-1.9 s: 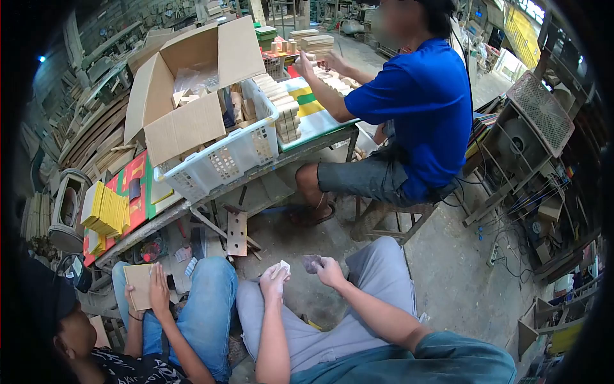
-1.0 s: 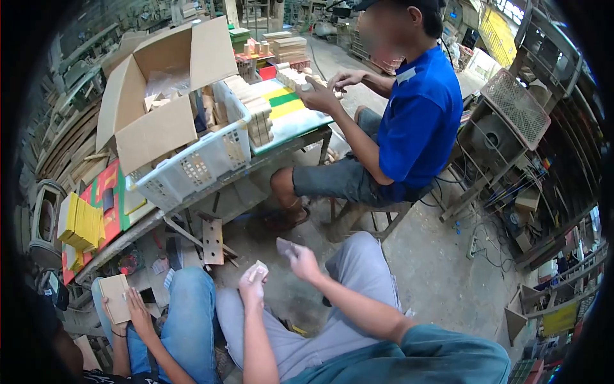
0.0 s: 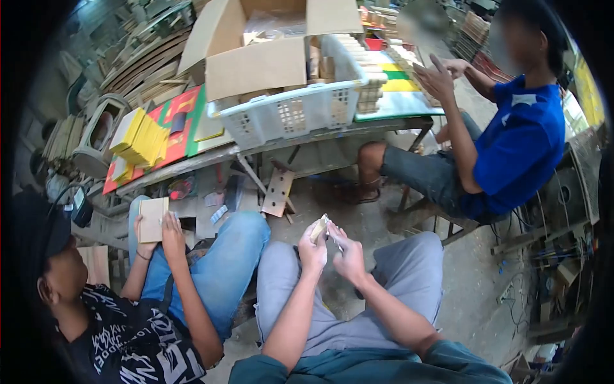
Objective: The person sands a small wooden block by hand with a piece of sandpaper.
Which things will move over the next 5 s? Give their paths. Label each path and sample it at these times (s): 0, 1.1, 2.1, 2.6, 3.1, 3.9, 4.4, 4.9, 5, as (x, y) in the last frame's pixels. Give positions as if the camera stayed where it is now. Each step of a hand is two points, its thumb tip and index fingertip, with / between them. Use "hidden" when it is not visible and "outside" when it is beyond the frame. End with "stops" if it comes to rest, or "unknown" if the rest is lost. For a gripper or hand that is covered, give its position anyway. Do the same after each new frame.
small pale wooden block: (318, 229) (330, 221) (315, 234) (324, 223) (317, 226) (314, 225) (327, 240) outside (204, 1)
piece of sandpaper: (334, 236) (365, 209) (326, 232) (358, 210) (354, 223) (353, 219) (335, 229) outside (470, 1)
left hand: (327, 229)/(321, 220) (325, 226)/(324, 213) (324, 229)/(321, 216) (318, 230)/(317, 214) (307, 226)/(317, 225) (306, 220)/(311, 224) (331, 236)/(332, 236) outside outside/(236, 10)
right hand: (338, 247)/(330, 224) (370, 226)/(361, 200) (333, 244)/(321, 224) (367, 224)/(358, 203) (352, 220)/(351, 214) (358, 234)/(350, 212) (341, 239)/(333, 221) outside outside/(445, 17)

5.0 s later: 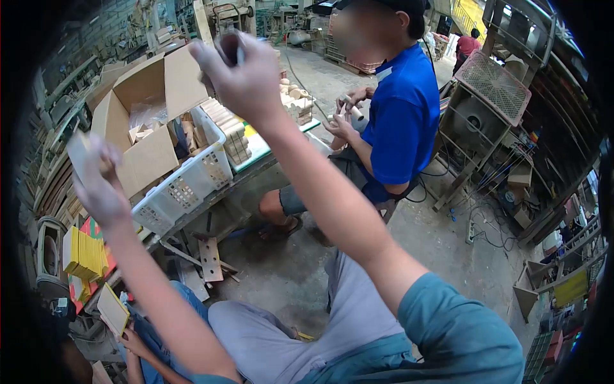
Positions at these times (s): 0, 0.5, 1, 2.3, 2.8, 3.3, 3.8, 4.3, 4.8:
small pale wooden block: (82, 154) (252, 281) (248, 268) (250, 266) (244, 268) (242, 268) (252, 271) hidden hidden
piece of sandpaper: (228, 51) (289, 248) (288, 260) (256, 260) (255, 264) (254, 265) (254, 259) (240, 271) (227, 270)
left hand: (92, 146)/(100, 152) (261, 279)/(256, 285) (247, 259)/(251, 264) (254, 265)/(253, 258) (250, 265)/(249, 259) (246, 263)/(244, 258) (253, 265)/(253, 260) (232, 276)/(228, 267) (220, 276)/(216, 267)
right hand: (197, 62)/(216, 79) (283, 249)/(291, 251) (280, 253)/(284, 260) (265, 269)/(251, 255) (264, 271)/(250, 256) (261, 271)/(245, 258) (263, 269)/(249, 256) (256, 226)/(262, 208) (266, 249)/(269, 237)

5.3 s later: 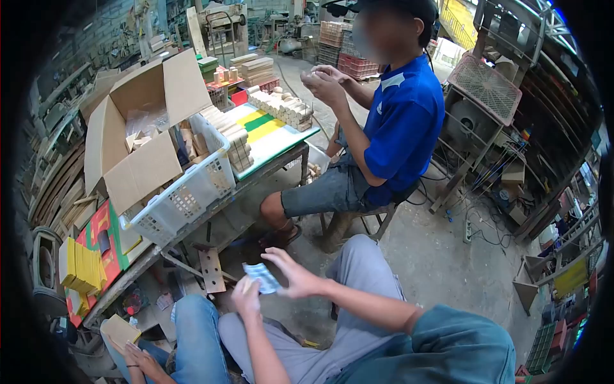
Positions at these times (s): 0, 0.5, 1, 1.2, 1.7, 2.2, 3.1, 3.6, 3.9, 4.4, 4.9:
small pale wooden block: hidden (263, 285) (260, 286) (259, 286) (256, 287) (255, 276) (255, 282) (258, 283) (260, 283) (249, 276) (255, 280)
piece of sandpaper: (262, 278) (267, 279) (256, 282) (243, 276) (265, 286) (262, 269) stops
left hand: (258, 281)/(252, 273) (264, 278)/(263, 275) (245, 279)/(243, 274) (232, 274)/(230, 268) (255, 280)/(257, 276) (260, 274)/(253, 266) (259, 280)/(253, 274) (262, 283)/(255, 276) (265, 282)/(260, 276) (255, 273)/(251, 268) (262, 276)/(255, 269)
right hand: (279, 287)/(265, 253) (273, 290)/(257, 262) (373, 187)/(384, 195) (576, 155)/(561, 144) (263, 305)/(250, 268) (273, 278)/(253, 262) (277, 287)/(255, 271) (275, 287)/(257, 271) (275, 282)/(258, 267) stops

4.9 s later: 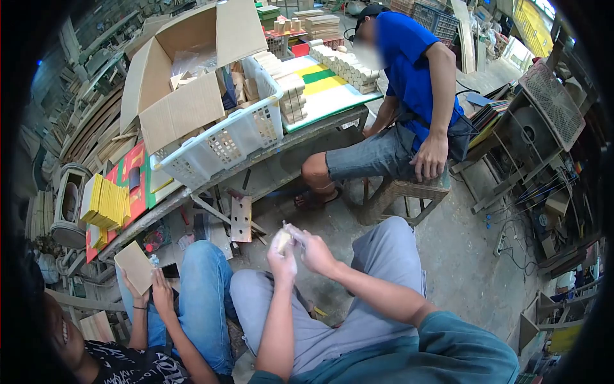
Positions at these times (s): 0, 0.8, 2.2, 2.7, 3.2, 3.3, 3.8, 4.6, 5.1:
small pale wooden block: (283, 241) (290, 241) (292, 238) (282, 228) (291, 235) (291, 237) (288, 236) stops
piece of sandpaper: (296, 235) (298, 231) (305, 222) (311, 210) (303, 220) (304, 220) (307, 220) (310, 220) (298, 234)
left hand: (291, 239)/(285, 229) (297, 241)/(291, 231) (297, 239)/(292, 226) (282, 233)/(274, 218) (288, 236)/(280, 231) (289, 237)/(281, 232) (298, 235)/(284, 223) stops
right hand: (302, 247)/(287, 225) (310, 247)/(293, 226) (313, 228)/(299, 212) (323, 226)/(307, 204) (314, 235)/(301, 214) unknown

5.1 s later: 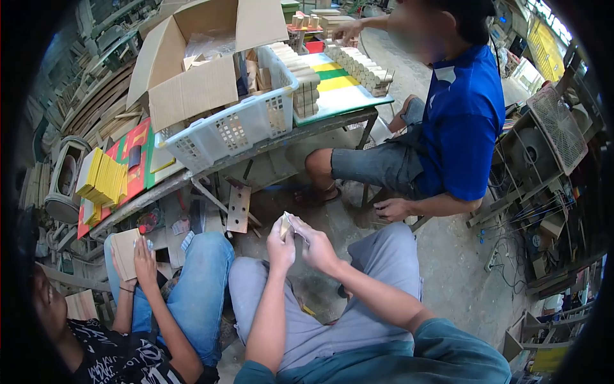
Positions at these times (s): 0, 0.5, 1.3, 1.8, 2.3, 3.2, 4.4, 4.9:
small pale wooden block: (285, 227) (293, 230) (286, 227) (286, 229) (286, 228) (274, 239) (281, 228) (286, 230)
piece of sandpaper: (298, 228) (299, 221) (299, 226) (300, 228) (299, 227) (287, 227) (286, 218) (290, 216)
left hand: (293, 227)/(287, 216) (298, 231)/(294, 219) (292, 227)/(285, 217) (293, 227)/(288, 218) (294, 227)/(288, 217) (275, 228)/(275, 222) (282, 222)/(286, 219) (292, 228)/(288, 218)
right hand: (304, 239)/(292, 221) (308, 234)/(298, 214) (307, 237)/(295, 219) (307, 238)/(294, 220) (308, 242)/(295, 220) (320, 176)/(323, 185) (296, 249)/(283, 217) (300, 232)/(290, 216)

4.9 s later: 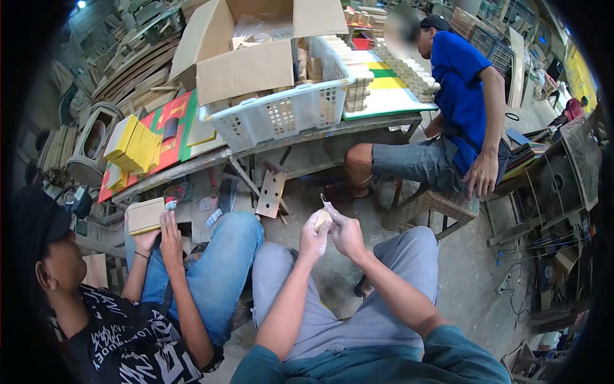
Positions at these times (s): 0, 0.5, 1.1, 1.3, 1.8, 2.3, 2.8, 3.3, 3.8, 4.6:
small pale wooden block: (322, 221) (328, 222) (320, 214) (328, 222) (328, 219) (329, 219) (324, 212) (312, 213) (316, 220) (313, 227)
piece of sandpaper: (328, 207) (333, 205) (336, 205) (335, 204) (337, 202) (352, 195) (347, 205) (340, 209) (329, 216) (326, 226)
left hand: (328, 220)/(325, 209) (331, 225)/(329, 213) (322, 215)/(320, 206) (333, 225)/(332, 214) (329, 226)/(327, 213) (330, 228)/(329, 211) (326, 219)/(324, 207) (320, 214)/(316, 208) (309, 210)/(316, 210) (305, 213)/(316, 214)
right hand: (335, 225)/(328, 208) (333, 227)/(332, 206) (349, 224)/(339, 203) (343, 225)/(334, 202) (346, 218)/(336, 201) (357, 209)/(348, 188) (354, 218)/(343, 198) (348, 222)/(335, 201) (337, 228)/(328, 210) (331, 239)/(321, 223)

